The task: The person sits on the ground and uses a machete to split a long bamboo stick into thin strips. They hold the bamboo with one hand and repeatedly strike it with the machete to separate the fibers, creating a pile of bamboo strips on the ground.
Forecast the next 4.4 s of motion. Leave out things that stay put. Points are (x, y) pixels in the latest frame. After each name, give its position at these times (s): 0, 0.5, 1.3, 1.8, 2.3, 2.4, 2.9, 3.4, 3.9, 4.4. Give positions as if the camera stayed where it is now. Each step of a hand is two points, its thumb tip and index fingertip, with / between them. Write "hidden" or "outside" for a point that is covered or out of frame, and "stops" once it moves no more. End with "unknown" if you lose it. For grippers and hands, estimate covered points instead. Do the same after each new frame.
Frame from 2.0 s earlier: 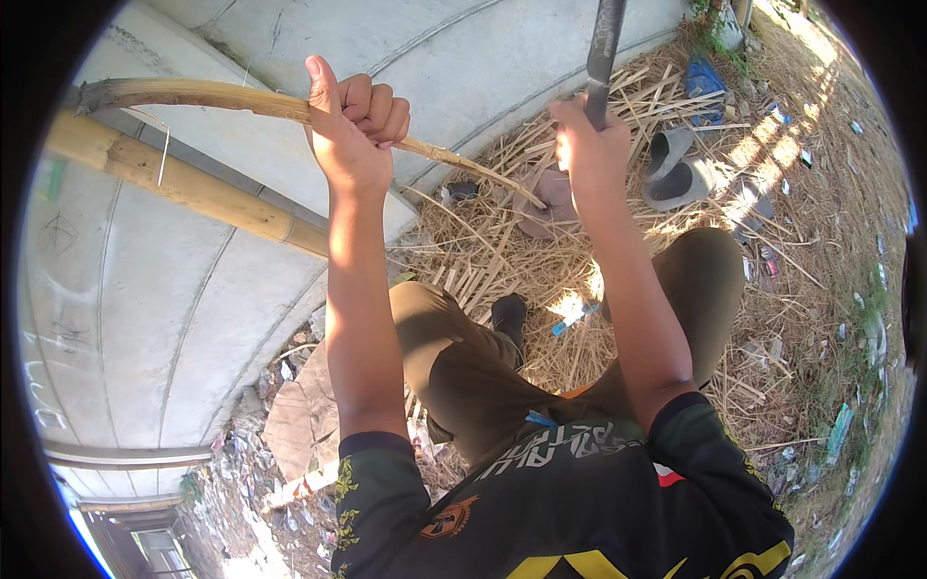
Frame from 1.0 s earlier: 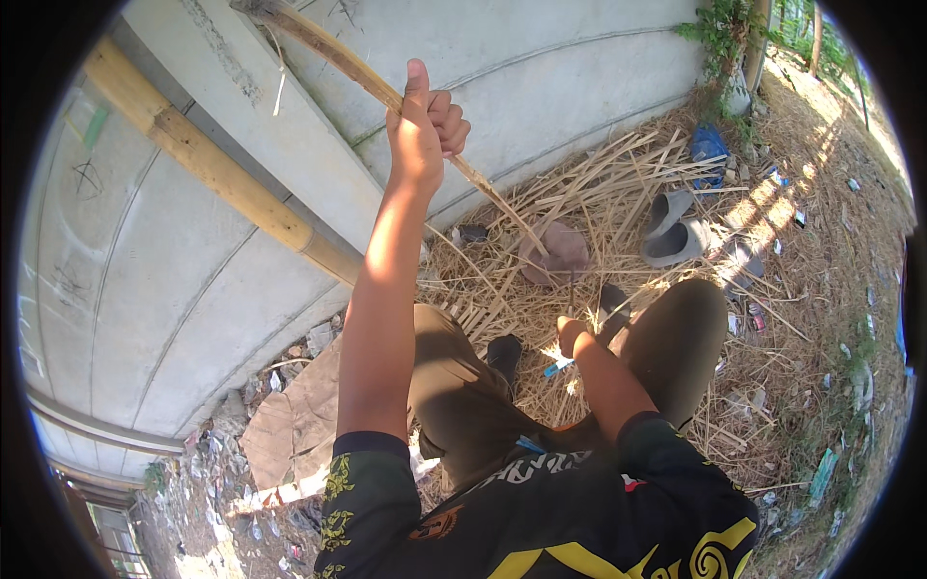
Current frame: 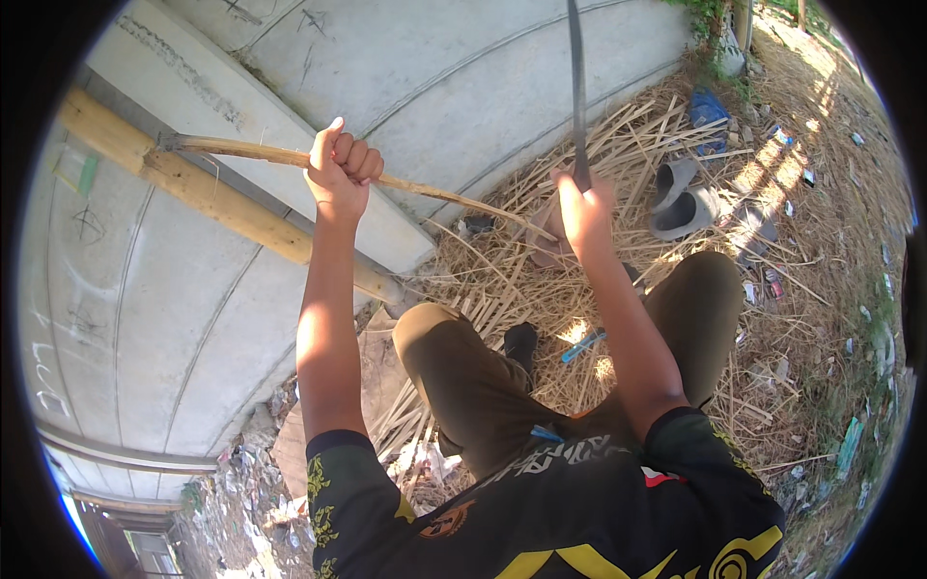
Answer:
long bamboo strip: (384, 179) (434, 139) (426, 143) (435, 138) (449, 134) (465, 125) (467, 127) (444, 153) (458, 151) (450, 152)
black machete: (579, 101) (549, 248) (569, 238) (549, 225) (554, 247) (560, 236) (565, 246) (535, 164) (560, 249) (547, 235)
left hand: (335, 120)/(328, 168) (425, 58)/(394, 106) (402, 67)/(381, 115) (420, 58)/(393, 107) (438, 54)/(413, 97) (449, 43)/(419, 84) (452, 48)/(422, 90) (408, 84)/(385, 128) (423, 84)/(405, 127) (412, 85)/(396, 129)
right hand: (560, 174)/(567, 192) (544, 278)/(545, 287) (569, 253)/(574, 262) (560, 270)/(567, 274) (566, 265)/(570, 275) (555, 274)/(556, 284) (560, 277)/(562, 285) (539, 207)/(544, 225) (556, 275)/(556, 285) (553, 276)/(557, 278)

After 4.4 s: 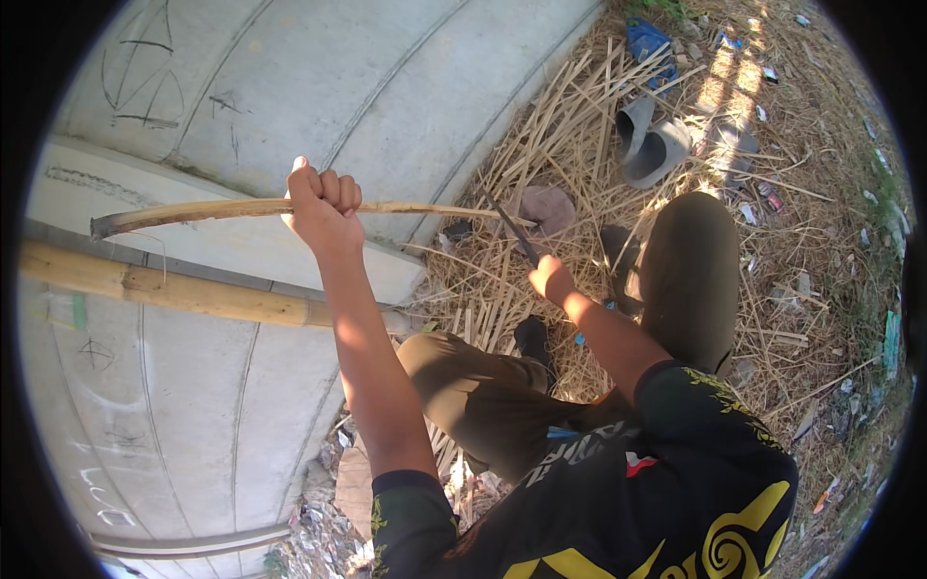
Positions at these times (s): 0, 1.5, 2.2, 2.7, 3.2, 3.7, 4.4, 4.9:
long bamboo strip: (365, 207) (356, 217) (360, 218) (292, 290) (285, 273) (244, 359) (244, 330) (346, 297)
black machete: (514, 232) (465, 193) (524, 236) (519, 246) (429, 228) (484, 266) (422, 202) (512, 148)
left hand: (304, 161)/(308, 206) (287, 174)/(297, 215) (291, 177)/(301, 219) (166, 274)/(201, 327) (178, 259)/(203, 307) (120, 379)/(162, 423) (126, 371)/(164, 404) (263, 290)/(291, 321)
right hand: (533, 270)/(539, 269) (481, 239)/(491, 248) (517, 265)/(531, 268) (536, 283)/(543, 289) (458, 275)/(464, 276) (496, 309)/(503, 311) (439, 287)/(451, 294) (510, 192)/(523, 203)

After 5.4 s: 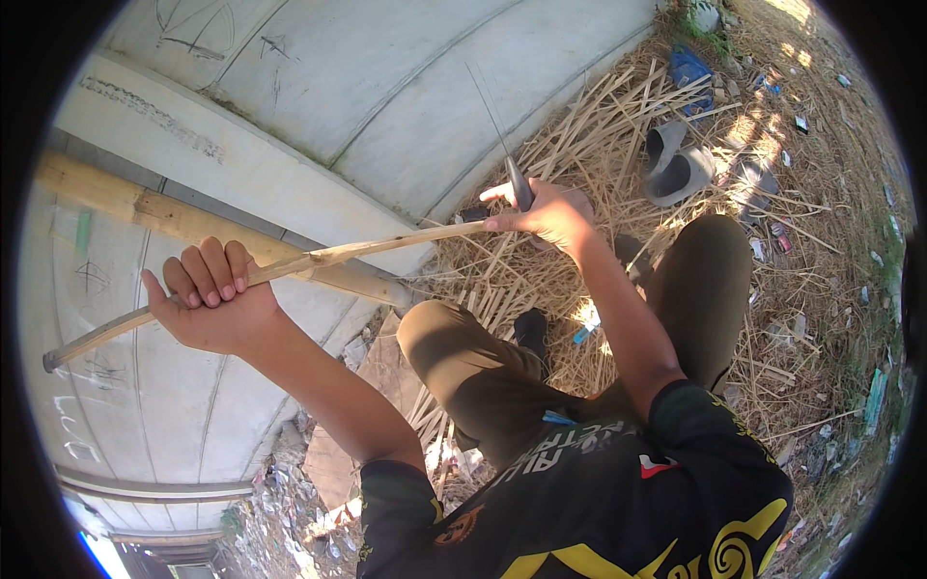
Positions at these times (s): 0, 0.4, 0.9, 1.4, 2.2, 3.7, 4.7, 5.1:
long bamboo strip: (311, 261) (415, 104) (560, 278) (447, 271) (412, 367) (354, 148) (406, 127) (393, 144)
black machete: (505, 149) (517, 128) (601, 180) (592, 219) (575, 216) outside (546, 226) outside
left hand: (148, 272)/(192, 309) (302, 149)/(296, 140) (570, 294)/(560, 246) (377, 284)/(409, 317) (292, 426)/(350, 443) (287, 34)/(267, 84) outside/(311, 33) (302, 14)/(281, 53)
right hand: (485, 223)/(496, 209) (495, 180)/(508, 188) (591, 199)/(592, 201) (588, 232)/(592, 236) (571, 222)/(578, 233) (590, 44)/(600, 67) (550, 270)/(559, 280) (633, 47)/(664, 80)

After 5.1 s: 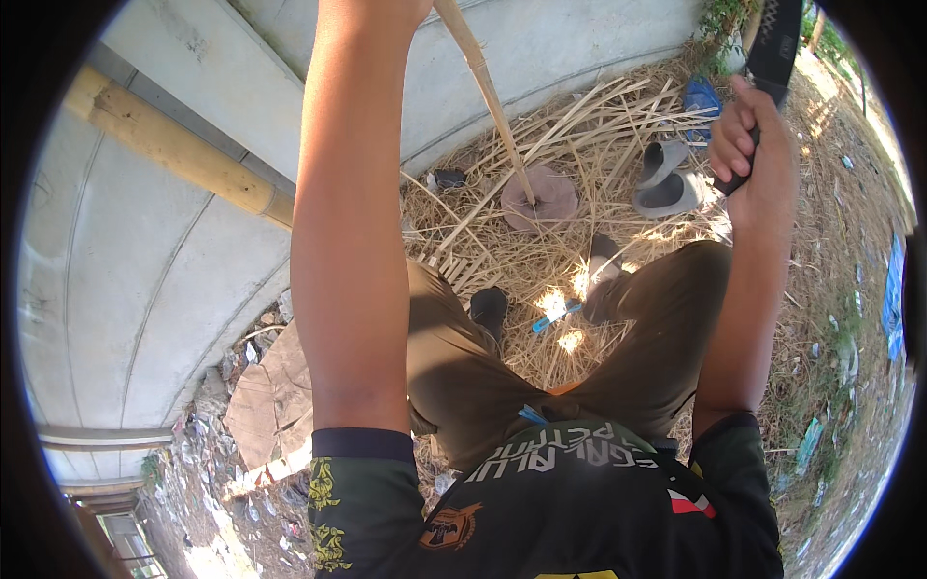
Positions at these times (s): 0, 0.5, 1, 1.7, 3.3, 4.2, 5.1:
long bamboo strip: (472, 58) (539, 45) (524, 22) (459, 42) (415, 45) (412, 51) (394, 71)
black machete: (775, 43) (557, 155) (554, 240) (532, 201) (571, 219) (504, 175) (519, 135)
right hand: (741, 81)/(753, 121) (562, 218)/(586, 226) (547, 257)/(555, 263) (549, 213)/(553, 227) (548, 246)/(550, 255) (510, 222)/(515, 234) (519, 200)/(523, 221)

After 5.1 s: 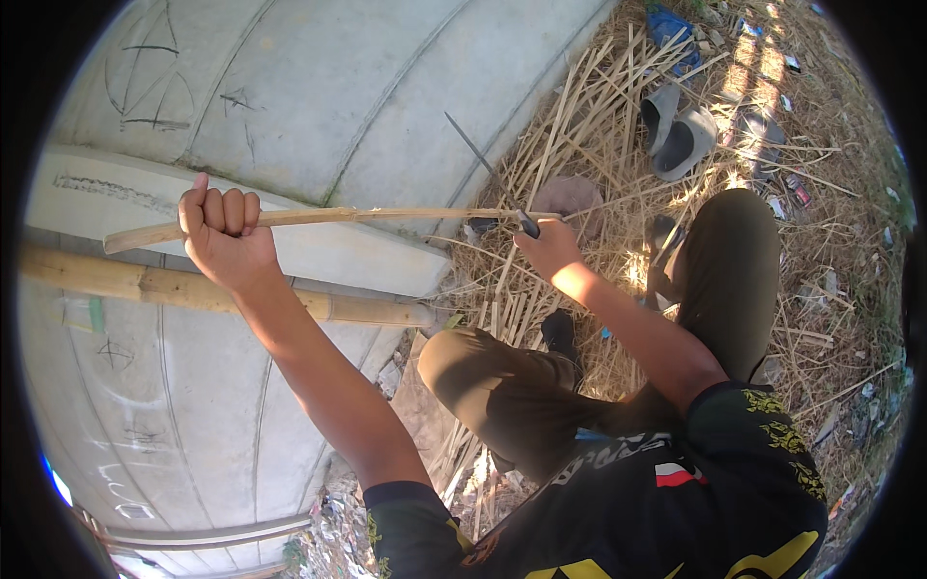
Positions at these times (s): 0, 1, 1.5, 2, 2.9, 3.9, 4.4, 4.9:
long bamboo strip: (333, 214) (347, 213) (357, 196) (361, 164) (360, 156) (367, 155) (367, 165) (369, 157)
black machete: (495, 177) (490, 133) (509, 200) (513, 186) (519, 198) (561, 225) (519, 193) (572, 230)
left hand: (199, 179)/(205, 226) (242, 181)/(255, 227) (282, 148)/(273, 202) (301, 113)/(284, 164) (284, 128)/(277, 163) (304, 98)/(294, 129) (313, 102)/(300, 138) (311, 107)/(299, 146)
right hand: (524, 237)/(537, 253) (513, 217)/(521, 232) (525, 243)/(536, 255) (539, 242)/(542, 244) (538, 247)/(546, 257) (559, 252)/(567, 260) (549, 239)/(560, 250) (567, 251)/(570, 261)

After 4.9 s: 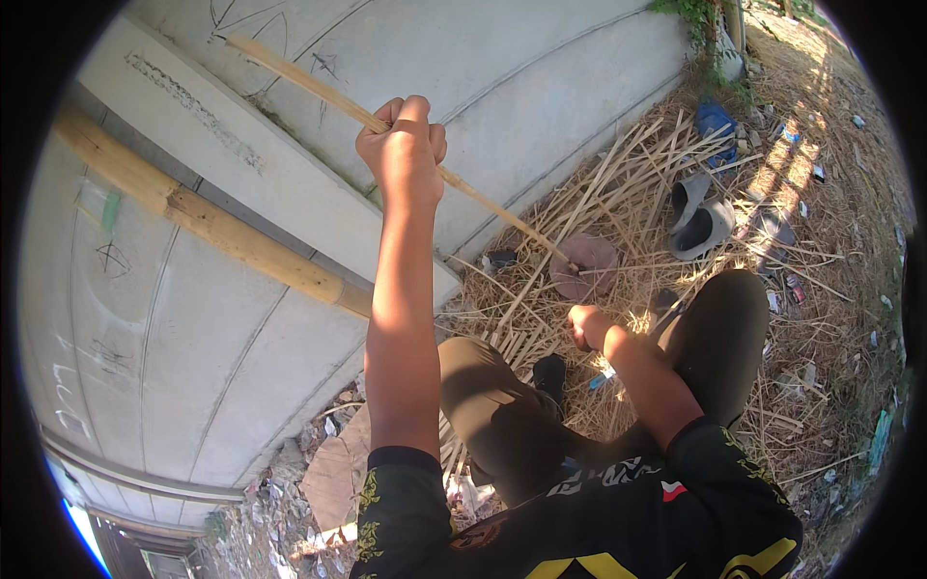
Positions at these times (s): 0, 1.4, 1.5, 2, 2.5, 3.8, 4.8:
long bamboo strip: (446, 175) (411, 220) (405, 221) (411, 211) (396, 218) (449, 177) (445, 184)
black machete: (575, 289) (541, 222) (559, 153) (542, 153) (563, 159) (543, 247) (546, 270)
left hand: (410, 116)/(391, 145) (380, 145)/(360, 186) (376, 151)/(356, 191) (387, 146)/(356, 180) (368, 158)/(340, 196) (446, 97)/(410, 133) (423, 107)/(400, 139)
right hand: (568, 307)/(568, 317) (552, 270)/(561, 276) (555, 240)/(563, 253) (561, 240)/(573, 255) (567, 227)/(576, 244) (551, 302)/(561, 306) (545, 318)/(547, 321)

